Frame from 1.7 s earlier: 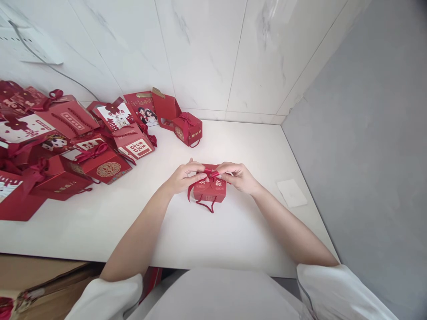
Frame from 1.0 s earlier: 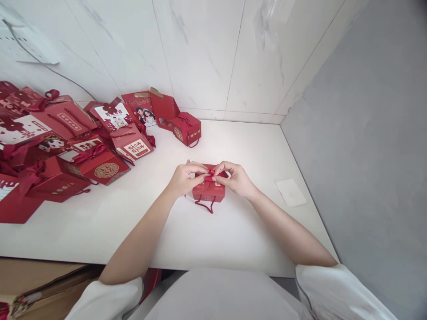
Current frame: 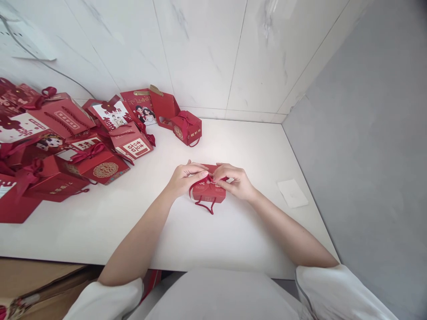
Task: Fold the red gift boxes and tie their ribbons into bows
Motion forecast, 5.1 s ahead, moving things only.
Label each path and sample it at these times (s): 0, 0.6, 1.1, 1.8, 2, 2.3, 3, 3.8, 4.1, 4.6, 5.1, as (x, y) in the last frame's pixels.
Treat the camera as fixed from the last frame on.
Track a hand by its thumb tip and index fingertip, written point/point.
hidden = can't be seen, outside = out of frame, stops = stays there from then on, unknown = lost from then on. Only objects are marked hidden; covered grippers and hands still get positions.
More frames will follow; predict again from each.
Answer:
left hand: (209, 173)/(212, 176) (211, 182)/(212, 178) (207, 181)/(211, 180) (205, 180)/(210, 183) (205, 180)/(206, 176) (203, 181)/(201, 185) (195, 180)/(196, 186) (203, 175)/(202, 174) (213, 179)/(210, 178) (211, 183)/(212, 182) (205, 181)/(198, 185)
right hand: (216, 181)/(214, 185) (218, 183)/(211, 189) (217, 182)/(210, 186) (214, 180)/(211, 181) (213, 181)/(211, 181) (214, 181)/(212, 182) (220, 180)/(222, 182) (226, 171)/(224, 176) (222, 170)/(224, 176) (215, 165)/(217, 168) (210, 206)/(197, 208)

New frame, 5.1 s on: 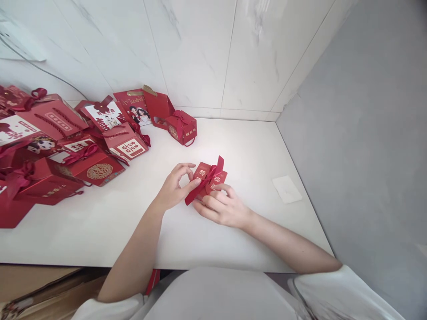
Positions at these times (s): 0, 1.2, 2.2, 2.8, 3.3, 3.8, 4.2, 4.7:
red gift box with ribbon bow: (208, 183) (204, 191) (205, 187) (207, 186) (205, 184) stops
left hand: (199, 180)/(192, 184) (194, 177)/(201, 185) (201, 181)/(196, 189) (202, 179)/(196, 189) (204, 176)/(201, 178) (210, 181)/(208, 177) (191, 166)/(196, 178) (194, 168)/(200, 170)
right hand: (205, 204)/(192, 207) (206, 168)/(201, 174) (211, 173)/(205, 177) (217, 173)/(217, 181) (214, 170)/(216, 179) (202, 152)/(215, 167) (224, 157)/(221, 161) (199, 202)/(189, 203)

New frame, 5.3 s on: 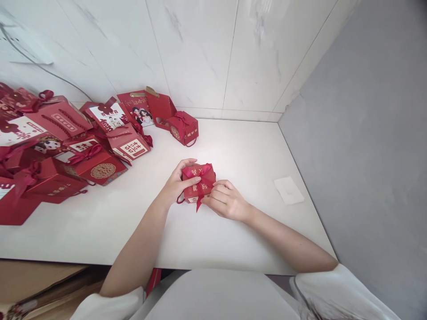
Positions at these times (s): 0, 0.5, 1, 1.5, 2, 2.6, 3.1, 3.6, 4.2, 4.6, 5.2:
red gift box with ribbon bow: (199, 183) (199, 184) (199, 184) (200, 187) (213, 162) (212, 159) (211, 162) (203, 178) (207, 186) stops
left hand: (201, 178)/(197, 163) (200, 179)/(196, 163) (187, 170)/(181, 177) (188, 171)/(182, 177) (190, 170)/(184, 170) (187, 167)/(187, 174) (169, 161)/(175, 161) (197, 178)/(194, 163) (198, 180)/(198, 181) (197, 179)/(197, 180) (200, 178)/(201, 177)
right hand: (207, 199)/(202, 202) (207, 205)/(202, 207) (215, 185)/(223, 193) (211, 202)/(219, 160) (217, 180)/(237, 144) (214, 175)/(237, 137) (216, 180)/(235, 138) (215, 195)/(217, 151) (210, 174)/(202, 178) (208, 176)/(204, 180) (206, 173)/(204, 176)

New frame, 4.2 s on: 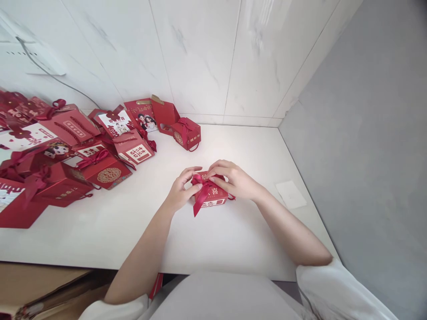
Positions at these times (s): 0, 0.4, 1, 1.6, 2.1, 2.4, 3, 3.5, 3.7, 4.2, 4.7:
left hand: (202, 184)/(201, 184) (200, 182)/(200, 184) (204, 182)/(205, 180) (201, 183)/(196, 184) (198, 179)/(198, 181) (199, 175)/(195, 188) (202, 181)/(198, 185) (208, 179)/(203, 170) (203, 180)/(201, 171) (208, 182)/(204, 172) (209, 182)/(204, 173)
right hand: (213, 177)/(206, 181) (211, 179)/(208, 183) (209, 177)/(208, 180) (208, 184)/(206, 188) (219, 172)/(219, 176) (217, 175)/(220, 182) (218, 176)/(221, 183) (210, 185)/(211, 184) (192, 201)/(194, 198) (212, 210)/(211, 211) (219, 214)/(220, 214)

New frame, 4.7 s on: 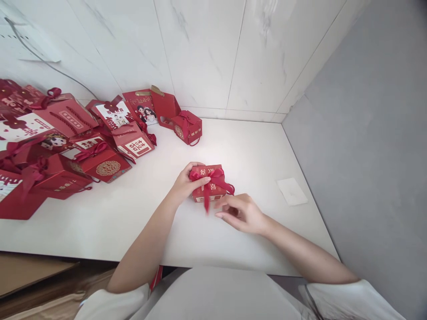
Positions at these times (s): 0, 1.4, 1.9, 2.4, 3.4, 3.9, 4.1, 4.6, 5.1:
red gift box with ribbon bow: (208, 183) (210, 184) (211, 183) (211, 183) (212, 186) (211, 181) (210, 180) (213, 178) (218, 148)
left hand: (210, 177)/(205, 168) (198, 172)/(195, 171) (211, 178)/(209, 177) (210, 180)/(208, 179) (198, 178)/(198, 177) (199, 168)/(195, 168) (198, 167)/(194, 169) (199, 168)/(198, 167) (195, 164)/(201, 162)
right hand: (220, 210)/(221, 209) (220, 164)/(218, 167) (212, 170)/(214, 177) (213, 169)/(212, 181) (223, 170)/(219, 176) (223, 165)/(216, 173) (225, 165)/(219, 162) (218, 198)/(237, 160) (218, 166)/(244, 132)

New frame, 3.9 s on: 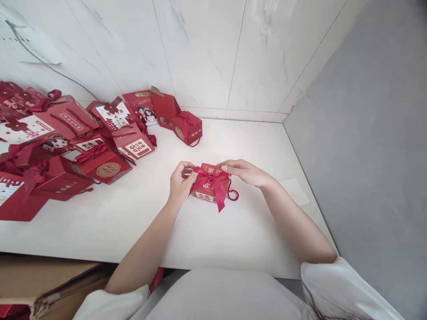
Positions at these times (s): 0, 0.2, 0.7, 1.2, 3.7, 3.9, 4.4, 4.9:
red gift box with ribbon bow: (211, 183) (210, 182) (214, 180) (218, 149) hidden (129, 153) (61, 165) (94, 157)
right hand: (223, 167)/(216, 175) (225, 167)/(219, 164) (218, 200)/(238, 161) (218, 168)/(244, 134) (211, 173)/(214, 157) (211, 173)/(215, 157) (211, 173)/(214, 157) (205, 170)/(201, 162)

